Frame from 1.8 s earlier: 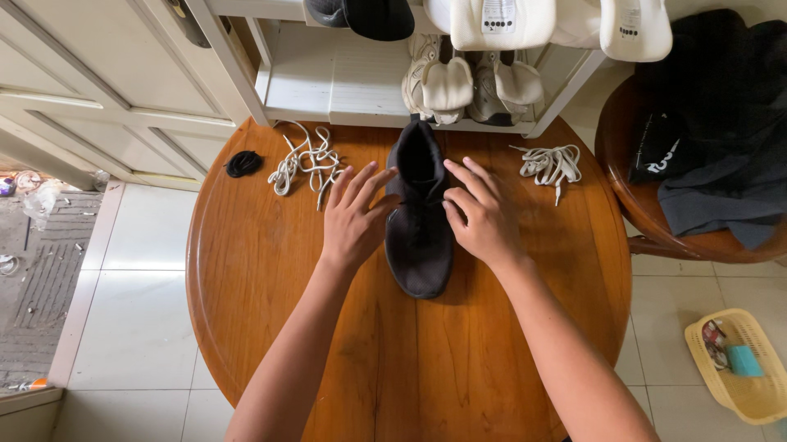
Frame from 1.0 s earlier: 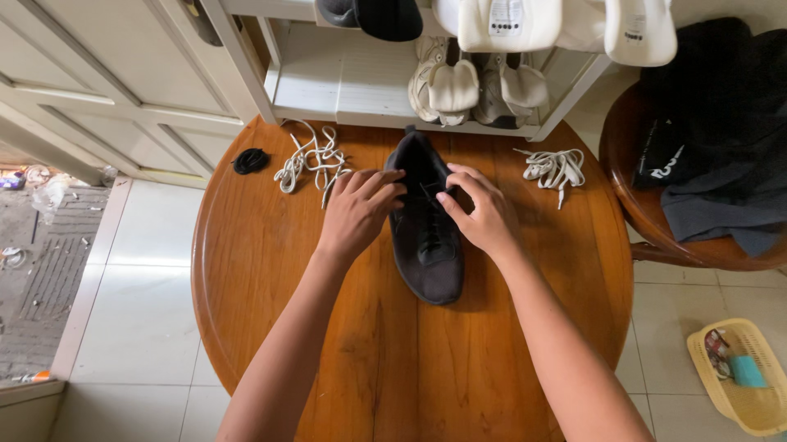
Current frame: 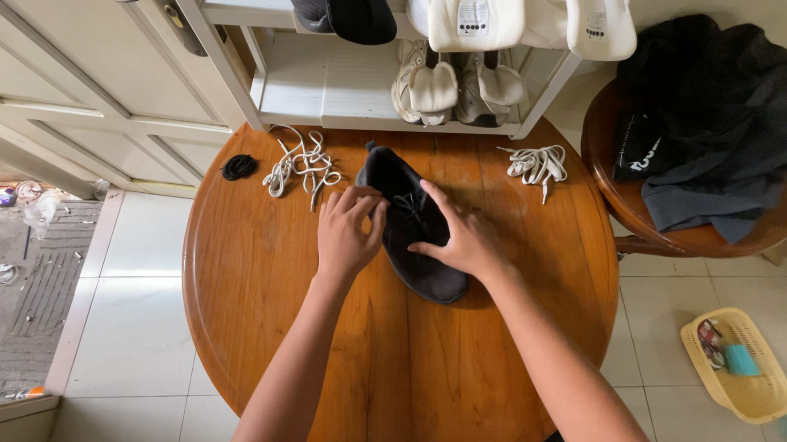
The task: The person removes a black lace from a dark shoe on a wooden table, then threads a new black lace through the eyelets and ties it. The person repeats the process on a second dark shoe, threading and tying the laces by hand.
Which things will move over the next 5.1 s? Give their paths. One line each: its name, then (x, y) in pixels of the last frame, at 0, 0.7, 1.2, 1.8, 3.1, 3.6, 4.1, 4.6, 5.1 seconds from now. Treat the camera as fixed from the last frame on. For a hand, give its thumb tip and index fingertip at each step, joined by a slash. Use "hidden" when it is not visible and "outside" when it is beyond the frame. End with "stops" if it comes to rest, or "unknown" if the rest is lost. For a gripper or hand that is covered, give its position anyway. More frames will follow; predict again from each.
dark sneaker: (413, 226) (415, 225) (421, 223) (422, 221) (413, 218) (411, 218) (408, 218) (390, 217) (390, 216)
left hand: (381, 205)/(383, 203) (394, 197)/(392, 195) (404, 198)/(407, 195) (415, 204)/(413, 205) (403, 196)/(395, 194) (392, 203)/(401, 195) (385, 204)/(389, 196) (363, 197)/(360, 199) (363, 197)/(363, 196)
right hand: (409, 249)/(425, 181) (407, 254)/(426, 187) (405, 251)/(433, 188) (410, 242)/(440, 188) (426, 230)/(434, 188) (430, 230)/(433, 189) (419, 238)/(433, 188) (419, 232)/(439, 186) (420, 231)/(438, 185)

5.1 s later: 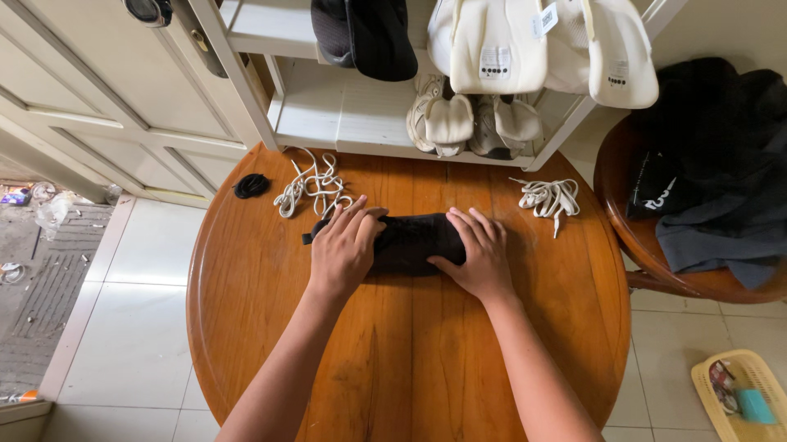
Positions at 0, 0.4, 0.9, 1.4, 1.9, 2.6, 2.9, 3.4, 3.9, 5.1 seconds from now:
dark sneaker: (401, 243) (399, 245) (396, 250) (393, 256) (387, 254) (386, 250) (366, 253) (319, 205) (288, 123) (263, 103)
left hand: (375, 224)/(375, 223) (371, 220)/(373, 223) (347, 255)/(302, 241) (341, 218)/(329, 194) (384, 267)/(352, 235) (382, 268)/(361, 232) (371, 273)/(352, 236) (332, 241)/(316, 202) (302, 157)/(289, 124) (287, 171)/(279, 158)
right hand: (429, 259)/(450, 213) (429, 258)/(451, 214) (433, 257)/(454, 212) (450, 270)/(459, 258) (431, 259)/(431, 227) (411, 272)/(423, 244) (400, 280)/(410, 243) (370, 249)/(382, 206) (338, 170)/(354, 133) (315, 188)/(326, 139)

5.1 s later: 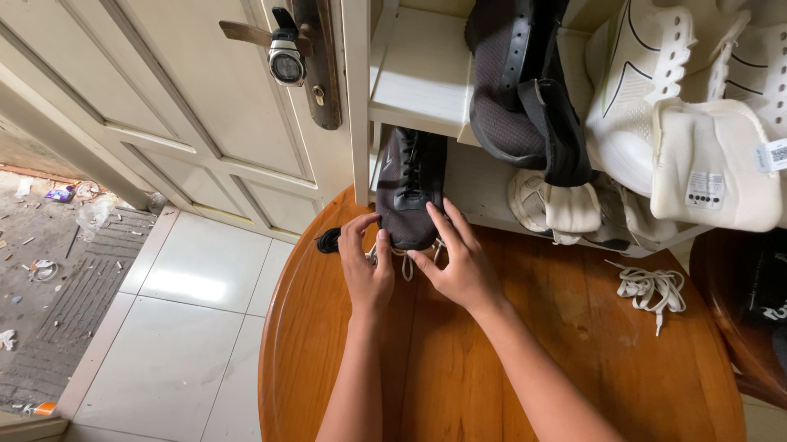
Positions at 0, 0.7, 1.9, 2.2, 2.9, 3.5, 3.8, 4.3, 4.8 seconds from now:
dark sneaker: (411, 182) (397, 168) (461, 205) stops
dark sneaker: (523, 80) (523, 80) (523, 80) (523, 80) (518, 72) (520, 114) (504, 162) (492, 244) (487, 306)
left hand: (383, 231)/(376, 215) (375, 231)/(372, 212) (391, 228)/(391, 213) (486, 188)/(486, 156) (515, 117)/(469, 111) (474, 170)/(470, 147) (471, 235)/(463, 206) (458, 343)/(453, 306) (462, 375)/(459, 346)
right hand: (411, 254)/(431, 204) (411, 233)/(425, 202) (483, 241)/(481, 222) (547, 223)/(548, 190) (575, 186)/(600, 132) (580, 202)/(595, 144) (570, 241)/(547, 190) (540, 345)/(564, 266) (519, 380)/(537, 319)

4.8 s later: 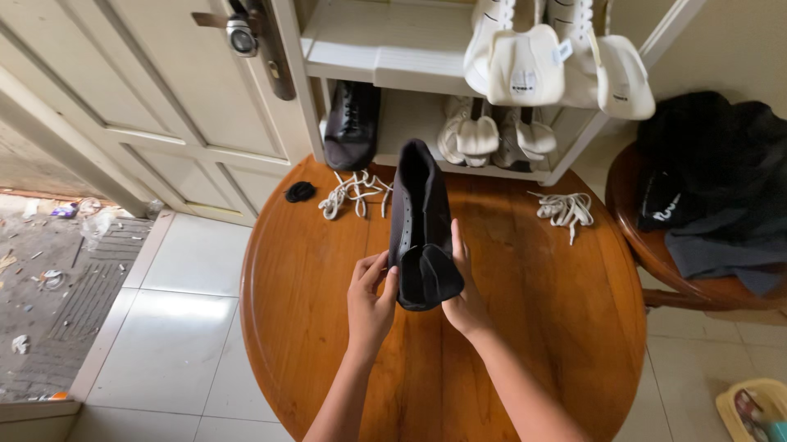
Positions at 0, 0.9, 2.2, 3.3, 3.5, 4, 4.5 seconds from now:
dark sneaker: (422, 227) (445, 236) (442, 231) (436, 229) stops
left hand: (395, 267)/(393, 248) (430, 267)/(426, 237) (427, 248)/(432, 215) (425, 220)/(428, 201) (432, 206)/(434, 185) (430, 202)/(424, 191) (426, 204)/(422, 194)
right hand: (438, 265)/(455, 227) (467, 259)/(465, 232) (465, 226)/(464, 216) (440, 210)/(445, 206) (442, 211)/(447, 207) (453, 213)/(451, 206) (462, 216)/(462, 210)

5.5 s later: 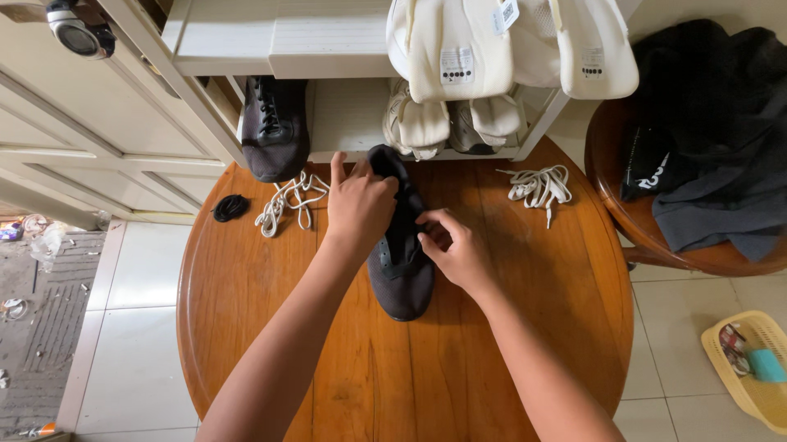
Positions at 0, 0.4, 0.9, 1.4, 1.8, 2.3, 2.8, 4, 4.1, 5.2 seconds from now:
black shoelace: (230, 207) (230, 207) (230, 207) (230, 207) (230, 207) (230, 207) (230, 207) (230, 207) (230, 207) (223, 226)
left hand: (389, 200)/(387, 195) (387, 209)/(389, 196) (398, 273)/(402, 245) (393, 276)/(395, 256) (381, 279)/(390, 252) (376, 278)/(363, 242) (375, 276)/(367, 242) (200, 240)/(197, 228) (202, 244)/(199, 235) (204, 237)/(200, 229)
right hand: (419, 238)/(421, 223) (421, 233)/(419, 223) (418, 233)/(409, 219) (418, 227)/(412, 218) (411, 259)/(417, 214) (412, 266)/(412, 229) (412, 266)/(408, 233) (257, 244)/(248, 239) (250, 231)/(240, 221) (239, 222)/(233, 211)

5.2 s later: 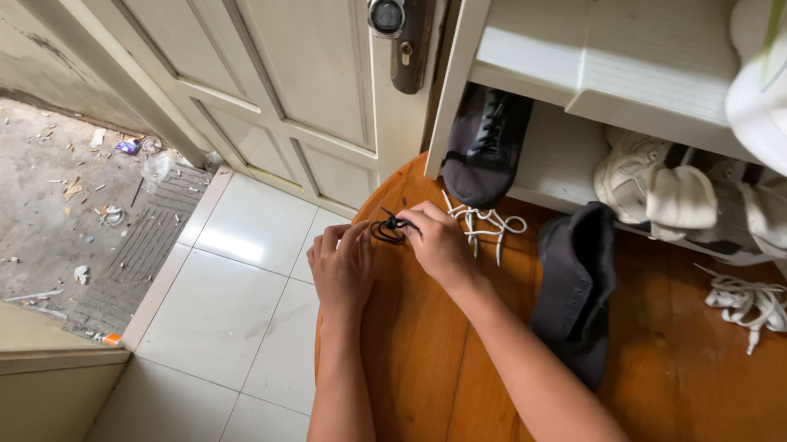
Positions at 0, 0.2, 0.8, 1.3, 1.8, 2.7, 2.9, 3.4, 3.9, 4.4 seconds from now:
black shoelace: (392, 228) (425, 236) (584, 327) (690, 385) (683, 367) (693, 356) (687, 360) (701, 372) (706, 385) (706, 378)
left hand: (367, 232)/(364, 221) (384, 244)/(387, 235) (541, 335)/(541, 330) (577, 352)/(578, 346) (564, 340)/(563, 336) (569, 346)/(567, 339) (566, 344)/(564, 338) (566, 342)/(564, 336) (563, 342)/(558, 331) (570, 348)/(570, 341)
right hand: (403, 227)/(402, 213) (433, 239)/(434, 227) (575, 320)/(573, 306) (659, 362)/(657, 350) (650, 369)/(682, 349) (608, 350)/(616, 347) (673, 357)/(681, 357) (732, 371)/(742, 370) (577, 348)/(585, 331) (615, 358)/(615, 350)

